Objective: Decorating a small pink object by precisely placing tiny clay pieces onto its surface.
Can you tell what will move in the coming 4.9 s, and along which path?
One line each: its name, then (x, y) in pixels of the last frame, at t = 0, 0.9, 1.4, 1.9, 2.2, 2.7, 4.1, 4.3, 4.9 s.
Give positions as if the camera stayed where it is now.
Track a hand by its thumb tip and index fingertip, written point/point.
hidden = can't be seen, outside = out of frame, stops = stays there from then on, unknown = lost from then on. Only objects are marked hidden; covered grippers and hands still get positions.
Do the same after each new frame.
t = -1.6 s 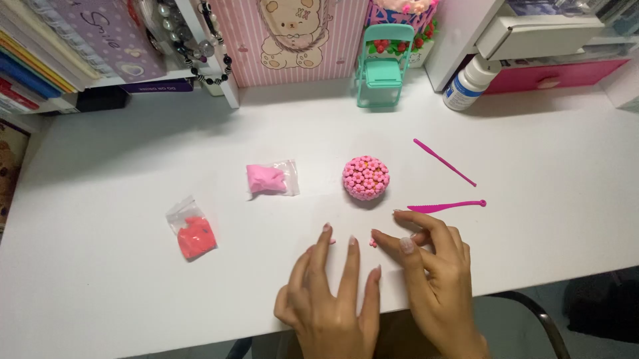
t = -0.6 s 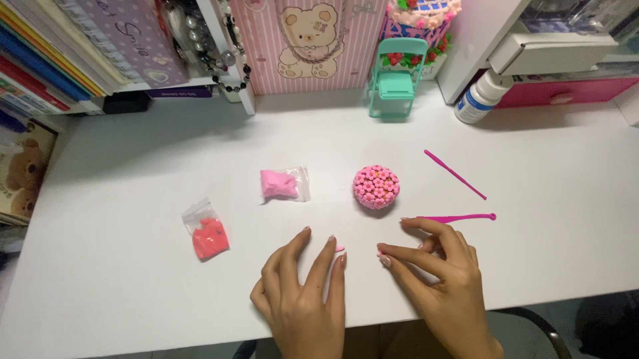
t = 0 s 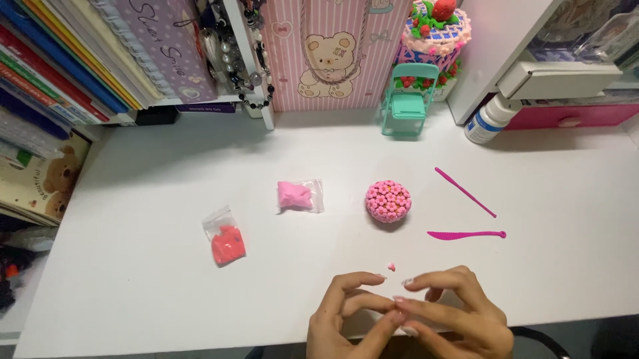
left hand: (400, 312)/(383, 286) (404, 340)/(392, 310) (405, 342)/(390, 312) (383, 295)/(373, 284) (352, 264)/(350, 257) (349, 263)/(349, 261) (267, 288)/(306, 230) (286, 272)/(339, 212) (292, 282)/(342, 215)
right hand: (406, 316)/(400, 297) (423, 340)/(424, 324) (441, 347)/(426, 338) (483, 327)/(482, 306) (469, 324)/(466, 310) (461, 331)/(456, 317) outside/(364, 338) outside/(363, 324) outside/(366, 309)

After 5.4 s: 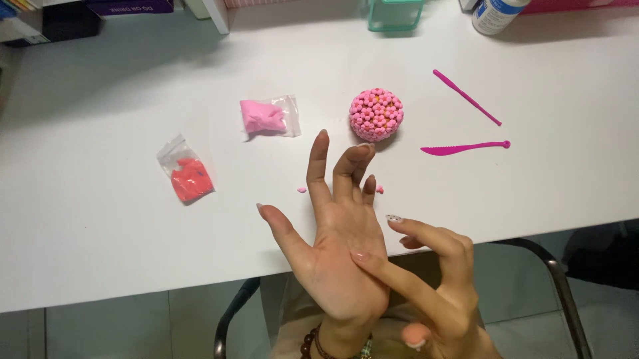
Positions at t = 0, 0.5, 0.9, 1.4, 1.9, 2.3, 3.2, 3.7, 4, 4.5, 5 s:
tiny pink clay ball: hidden (359, 248) (361, 247) (364, 246) (458, 151) (458, 151) (500, 120) (392, 178) (385, 186) (384, 184) hidden
left hand: (263, 211)/(325, 133) (268, 212)/(329, 134) (272, 211)/(332, 136) (269, 212)/(327, 138) (274, 211)/(318, 142) (328, 192)/(317, 168) (357, 194)/(343, 176) (385, 207)/(373, 180) (386, 208)/(377, 183) (385, 208)/(379, 185) (378, 212)/(375, 193)
right hand: (421, 342)/(364, 254) (426, 330)/(366, 246) (436, 329)/(372, 254) (458, 291)/(372, 247) (465, 246)/(396, 219) (526, 141)/(531, 129) (499, 126)/(507, 120) (398, 182)/(398, 177) (415, 182)/(394, 177) (422, 183)/(389, 177) (439, 177)/(402, 169)

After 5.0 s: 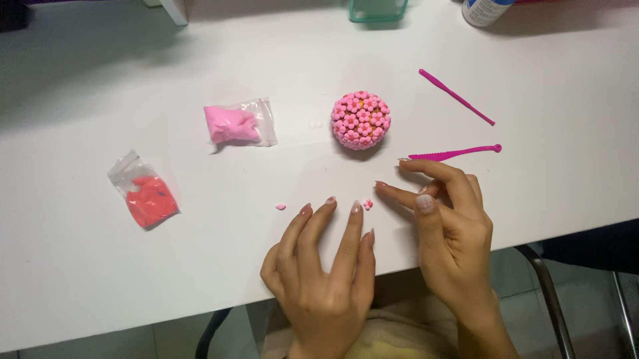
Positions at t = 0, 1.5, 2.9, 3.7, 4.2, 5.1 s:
small pink clay scrap: (281, 207) (409, 280) hidden (334, 202) stops
left hand: (361, 229)/(357, 209) (406, 282)/(407, 284) (338, 218)/(340, 220) (306, 208)/(316, 191) (245, 212)/(323, 137) (222, 237)/(298, 144)
right hand: (426, 193)/(386, 180) (415, 281)/(417, 282) (477, 235)/(467, 240) (445, 247)/(446, 246) (370, 342)/(343, 264) outside/(352, 269)

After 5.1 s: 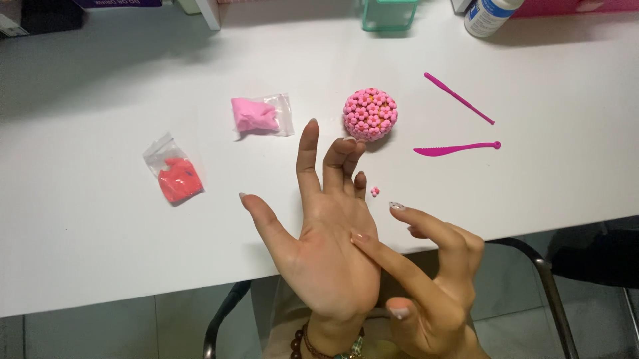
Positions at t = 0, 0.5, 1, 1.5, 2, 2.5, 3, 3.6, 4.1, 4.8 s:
tiny pink clay ball: (352, 240) (358, 241) (358, 243) (358, 244) (367, 248) (393, 183) (376, 211) (388, 182) (380, 185) hidden
left hand: (247, 202)/(316, 123) (243, 223)/(304, 130) (249, 231)/(303, 132) (256, 231)/(306, 133) (271, 234)/(325, 136) (373, 208)/(349, 179) (350, 214)/(360, 184) (364, 210)/(362, 189) (379, 211)/(374, 190) (377, 214)/(379, 196)
right hand: (401, 317)/(361, 241) (415, 298)/(367, 242) (419, 296)/(369, 245) (404, 264)/(371, 239) (370, 250)/(374, 243) (399, 185)/(398, 180) (399, 213)/(398, 201) (392, 183)/(393, 180) (428, 186)/(384, 176) (435, 183)/(388, 172)

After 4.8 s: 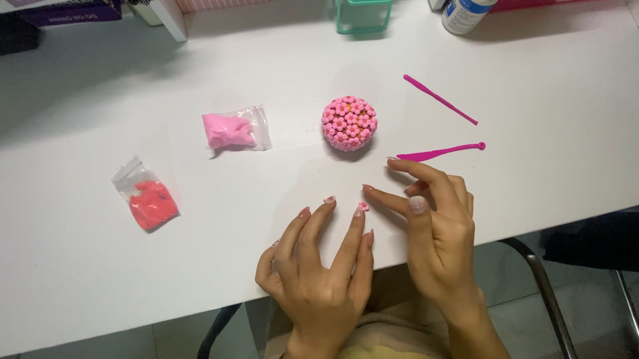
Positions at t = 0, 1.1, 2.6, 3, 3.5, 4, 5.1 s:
left hand: (362, 229)/(363, 209) (352, 209)/(350, 207) (233, 180)/(311, 105) (223, 195)/(299, 113) (217, 209)/(288, 119) (214, 212)/(282, 121) (269, 170)/(242, 104)
right hand: (417, 196)/(371, 183) (394, 213)/(380, 194) (349, 313)/(324, 258) (357, 340)/(330, 265) (373, 321)/(334, 251) (389, 296)/(343, 247) (384, 188)/(384, 183)

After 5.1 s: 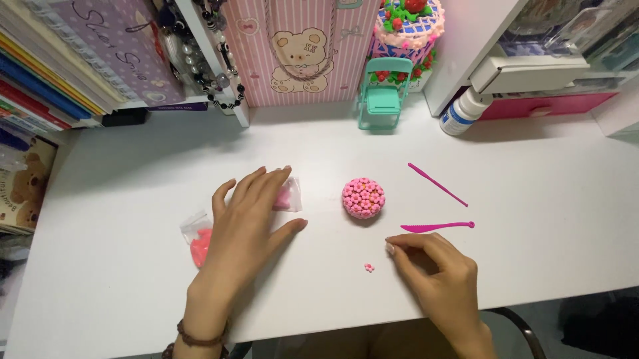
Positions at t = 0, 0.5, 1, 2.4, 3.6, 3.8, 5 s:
small plastic bag of pink clay: (285, 195) (311, 241) (359, 287) (359, 297) (335, 278) (336, 274) (367, 280)
left hand: (301, 223)/(287, 172) (336, 254)/(315, 200) (395, 319)/(371, 248) (395, 315)/(382, 268) (345, 301)/(343, 322) (346, 296)/(347, 320) (356, 292)/(344, 250)
right hand: (394, 248)/(394, 244) (395, 256)/(395, 235) (395, 286)/(381, 284) (388, 307)/(380, 300) (360, 296)/(348, 308) (368, 287)/(360, 299) (384, 300)/(384, 283)

